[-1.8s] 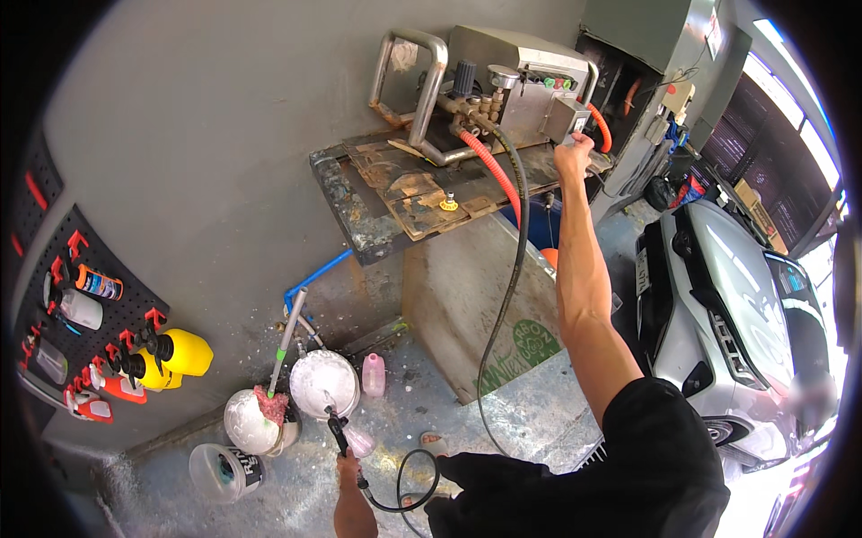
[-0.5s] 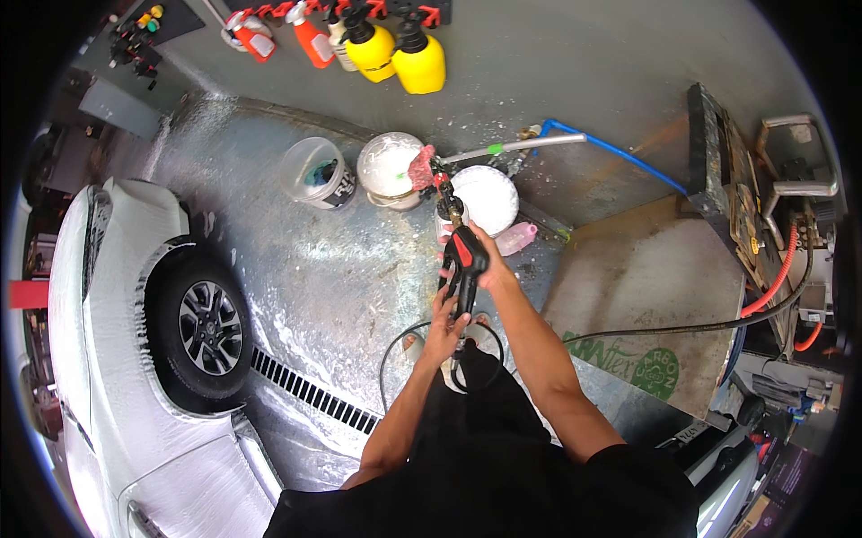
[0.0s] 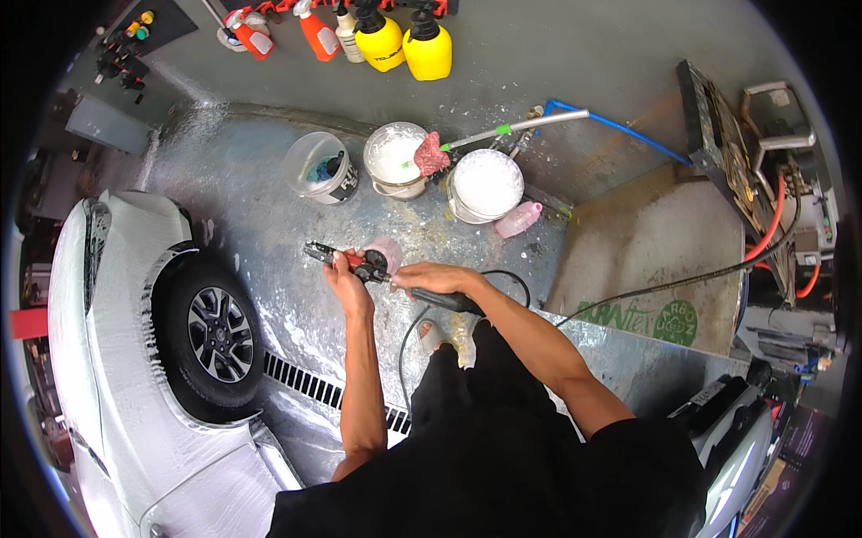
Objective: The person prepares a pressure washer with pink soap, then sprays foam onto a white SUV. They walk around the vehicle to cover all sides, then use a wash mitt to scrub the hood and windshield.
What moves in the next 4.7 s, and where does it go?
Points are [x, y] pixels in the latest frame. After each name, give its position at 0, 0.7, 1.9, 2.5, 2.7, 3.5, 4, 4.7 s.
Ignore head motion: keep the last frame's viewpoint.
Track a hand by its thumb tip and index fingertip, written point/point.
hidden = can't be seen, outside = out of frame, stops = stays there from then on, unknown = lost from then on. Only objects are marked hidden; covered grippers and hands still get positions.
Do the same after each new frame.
foam cannon with pink soap bottle: [369, 258] [374, 226] [370, 338] [403, 326] [405, 303] [172, 33] outside hidden
black pressure washer gun: [442, 297] [507, 318] [562, 256] [535, 256] stops
black pressure hose: [626, 295] [619, 294] [480, 281] [395, 364] stops
left hand: [335, 250]/[345, 252] [354, 217]/[355, 222] [364, 321]/[359, 319] [383, 305]/[384, 305] [376, 289]/[378, 294] [186, 176]/[189, 174] [274, 340]/[282, 344] [278, 336]/[287, 340]
right hand: [394, 280]/[395, 292] [483, 307]/[483, 308] [559, 229]/[557, 225] [539, 247]/[538, 241] [509, 272]/[503, 255] [209, 52]/[228, 28] outside [236, 29]/[247, 19]

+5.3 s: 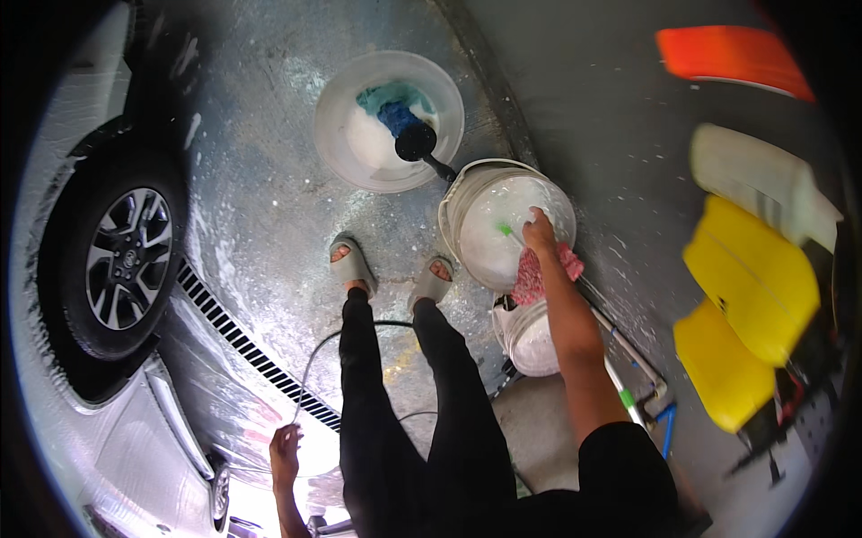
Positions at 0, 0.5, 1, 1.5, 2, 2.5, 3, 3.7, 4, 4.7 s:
soapy pink wash mitt: hidden hidden [555, 219] [552, 212] [545, 236] [538, 259] hidden hidden hidden hidden
red chenille wash mitt: [537, 274] [537, 274] [537, 274] [543, 274] [484, 224] [504, 201] hidden hidden hidden hidden
left hand: [292, 433]/[294, 428] [319, 451]/[320, 447] [381, 404]/[375, 390] [535, 290]/[519, 275] [502, 265]/[503, 241] [437, 338]/[436, 319] unknown
right hand: [525, 224]/[529, 209] [522, 231]/[523, 224] [567, 234]/[576, 221] [564, 223]/[570, 203] [508, 232]/[504, 223] [496, 228]/[492, 222] unknown

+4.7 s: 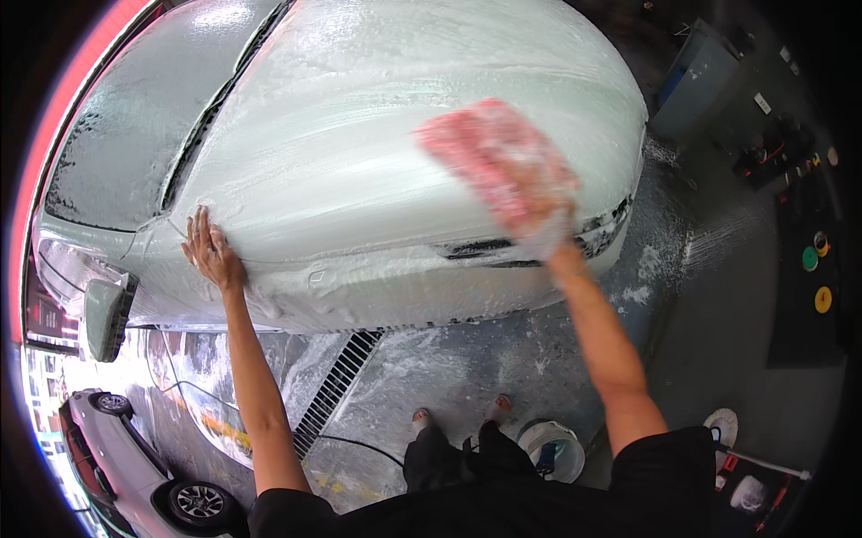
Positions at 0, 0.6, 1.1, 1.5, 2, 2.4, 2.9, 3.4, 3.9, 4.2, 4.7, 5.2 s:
soapy pink wash mitt: [496, 159] [366, 44] [346, 62] [569, 59] [225, 132] [279, 37] [231, 129] [281, 62] [287, 28] [292, 28] [612, 50] [342, 35]
left hand: [214, 228]/[205, 207] [214, 217]/[200, 199] [185, 213]/[180, 206] [189, 215]/[179, 209] [184, 210]/[180, 212] [181, 213]/[180, 218] [180, 212]/[179, 219] [182, 209]/[180, 216] [176, 217]/[176, 221] [170, 224]/[172, 231] [165, 230]/[167, 237] [176, 211]/[172, 220]
right hand: [498, 190]/[501, 152] [334, 69]/[341, 44] [354, 86]/[353, 64] [533, 50]/[541, 45] [235, 152]/[221, 133] [260, 52]/[265, 40] [246, 144]/[231, 121] [275, 91]/[263, 79] [291, 45]/[284, 35] [267, 60]/[268, 41] [599, 49]/[597, 34] [320, 55]/[335, 30]

